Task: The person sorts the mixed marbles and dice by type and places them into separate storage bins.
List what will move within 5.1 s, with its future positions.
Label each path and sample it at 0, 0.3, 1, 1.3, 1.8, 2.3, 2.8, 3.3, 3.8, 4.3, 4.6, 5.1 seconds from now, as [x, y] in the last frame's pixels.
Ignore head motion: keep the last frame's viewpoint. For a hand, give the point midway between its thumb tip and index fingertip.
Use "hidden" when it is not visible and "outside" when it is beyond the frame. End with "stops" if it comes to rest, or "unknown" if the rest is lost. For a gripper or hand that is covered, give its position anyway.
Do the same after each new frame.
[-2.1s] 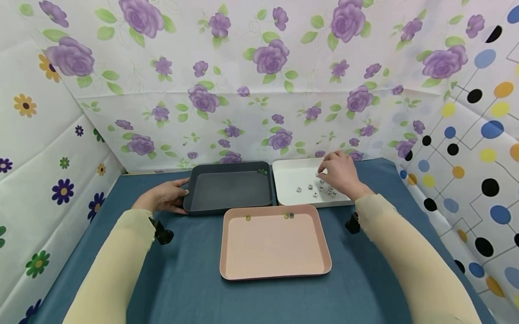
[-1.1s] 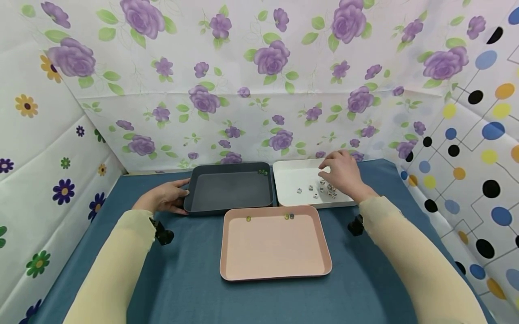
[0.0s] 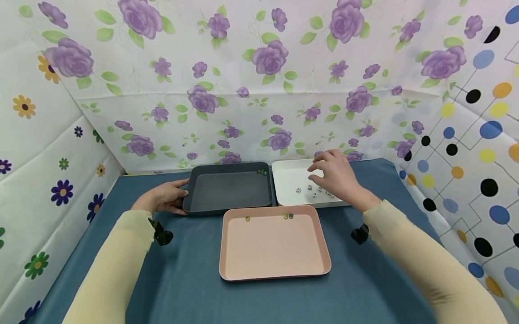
dark glass marble: [290, 216] [290, 216] [290, 216] [290, 216] [291, 216] [292, 212] [293, 208] [294, 204] [289, 191] [277, 182] [274, 179] [270, 178]
right hand: [305, 175] [303, 178] [291, 207] [289, 213] [289, 214] [292, 216] [291, 217] [293, 204] [287, 191] [276, 182] [273, 179] [268, 178]

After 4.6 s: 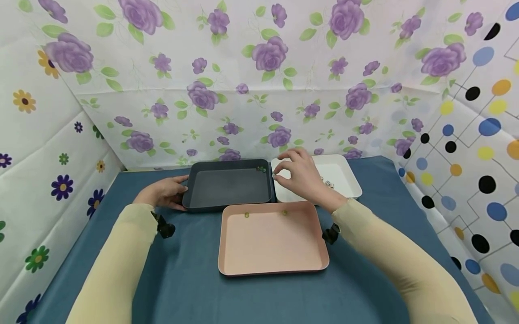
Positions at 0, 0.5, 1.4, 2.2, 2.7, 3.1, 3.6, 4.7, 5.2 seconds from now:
dark glass marble: [273, 176] [269, 175] [263, 181] [264, 171] stops
right hand: [272, 176] [268, 175] [260, 181] [271, 175] [279, 178] [285, 182] [286, 191] [280, 208] [280, 207]

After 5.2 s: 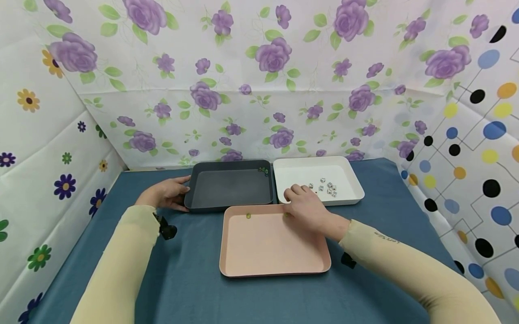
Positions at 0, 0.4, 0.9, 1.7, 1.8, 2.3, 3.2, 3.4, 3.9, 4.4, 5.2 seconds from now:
yellow-green glass marble: [286, 213] [287, 213] [288, 211] [295, 192] [296, 188] [295, 173] [275, 162] [271, 162] [268, 161] [264, 166] [264, 176]
right hand: [282, 209] [284, 208] [284, 209] [292, 193] [294, 188] [293, 175] [273, 163] [269, 163] [266, 162] [262, 167] [261, 177]

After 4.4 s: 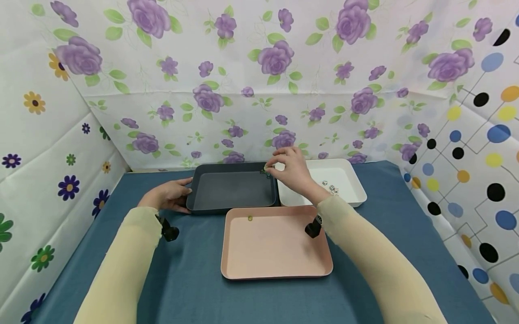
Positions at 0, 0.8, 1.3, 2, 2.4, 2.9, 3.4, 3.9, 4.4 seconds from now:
yellow-green glass marble: [266, 168] [266, 178] [265, 187] [265, 183] stops
right hand: [264, 169] [263, 179] [262, 186] [264, 183] [262, 181] [255, 186] [247, 201] [245, 212] [244, 216]

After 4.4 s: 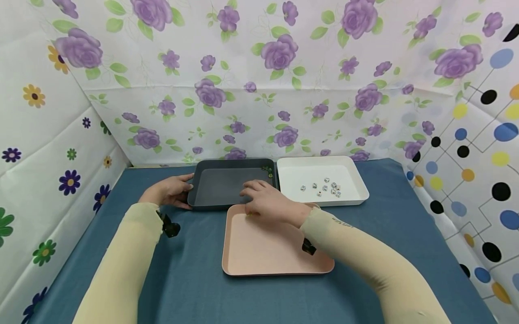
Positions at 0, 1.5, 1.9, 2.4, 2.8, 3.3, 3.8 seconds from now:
yellow glass marble: [250, 213] [252, 205] [255, 195] [259, 181] [259, 174] [261, 174] hidden
right hand: [246, 213] [249, 203] [252, 196] [257, 183] [257, 176] [258, 176] unknown

